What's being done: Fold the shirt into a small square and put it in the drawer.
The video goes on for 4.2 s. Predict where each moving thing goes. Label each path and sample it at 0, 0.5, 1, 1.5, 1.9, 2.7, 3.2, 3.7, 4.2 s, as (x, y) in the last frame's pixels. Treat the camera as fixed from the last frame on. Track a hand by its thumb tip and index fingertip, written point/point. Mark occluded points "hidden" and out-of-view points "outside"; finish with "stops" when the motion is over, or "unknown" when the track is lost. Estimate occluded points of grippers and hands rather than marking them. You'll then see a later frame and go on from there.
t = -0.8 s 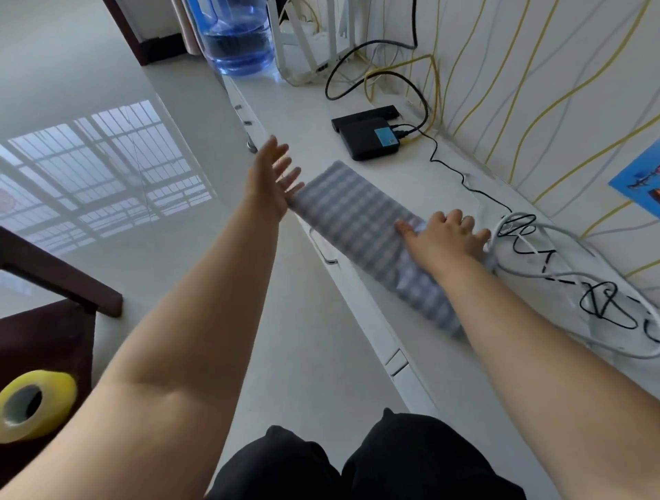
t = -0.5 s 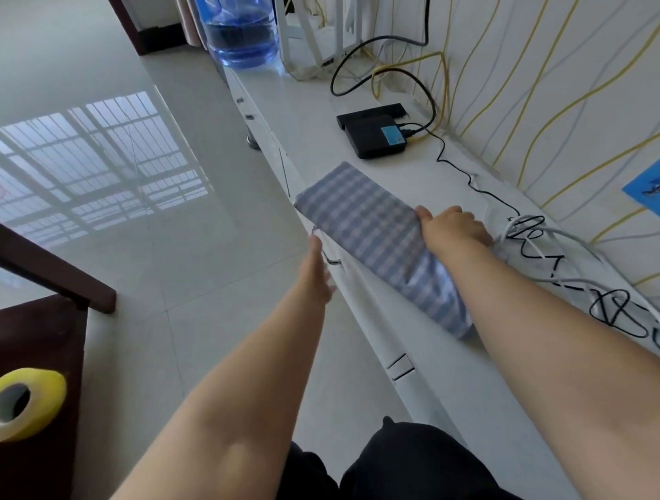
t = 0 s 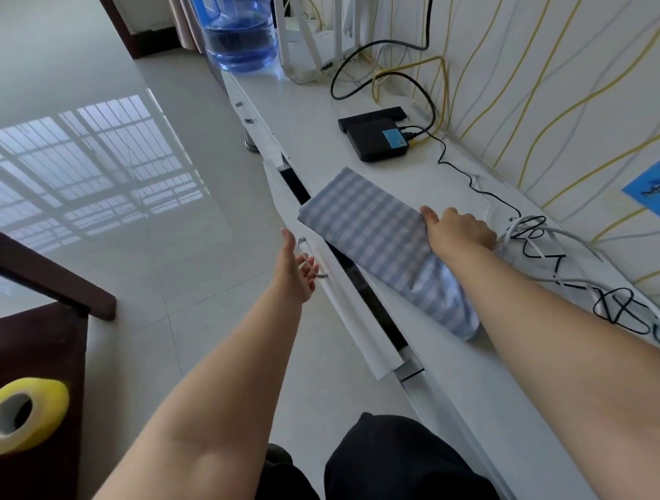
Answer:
folded blue checked shirt: (390, 249) (390, 258) (313, 249) (309, 264) (320, 282) (346, 286) (346, 286) hidden hidden
white drawer with metal handle: (328, 270) (297, 292) (284, 298) (276, 300) (276, 299) (291, 295) (301, 291) (338, 266) (344, 276)
left hand: (291, 227)/(316, 255) (222, 262)/(237, 290) (209, 276)/(234, 301) (208, 277)/(236, 301) (213, 278)/(235, 303) (203, 278)/(227, 295) (228, 255)/(240, 283) (309, 228)/(327, 248) (323, 245)/(337, 260)
right hand: (426, 205)/(454, 218) (378, 229)/(398, 227) (323, 252)/(327, 239) (315, 262)/(321, 261) (317, 268)/(331, 266) (358, 256)/(343, 233) (377, 259)/(361, 234) (377, 258)/(361, 233) (355, 262)/(346, 245)

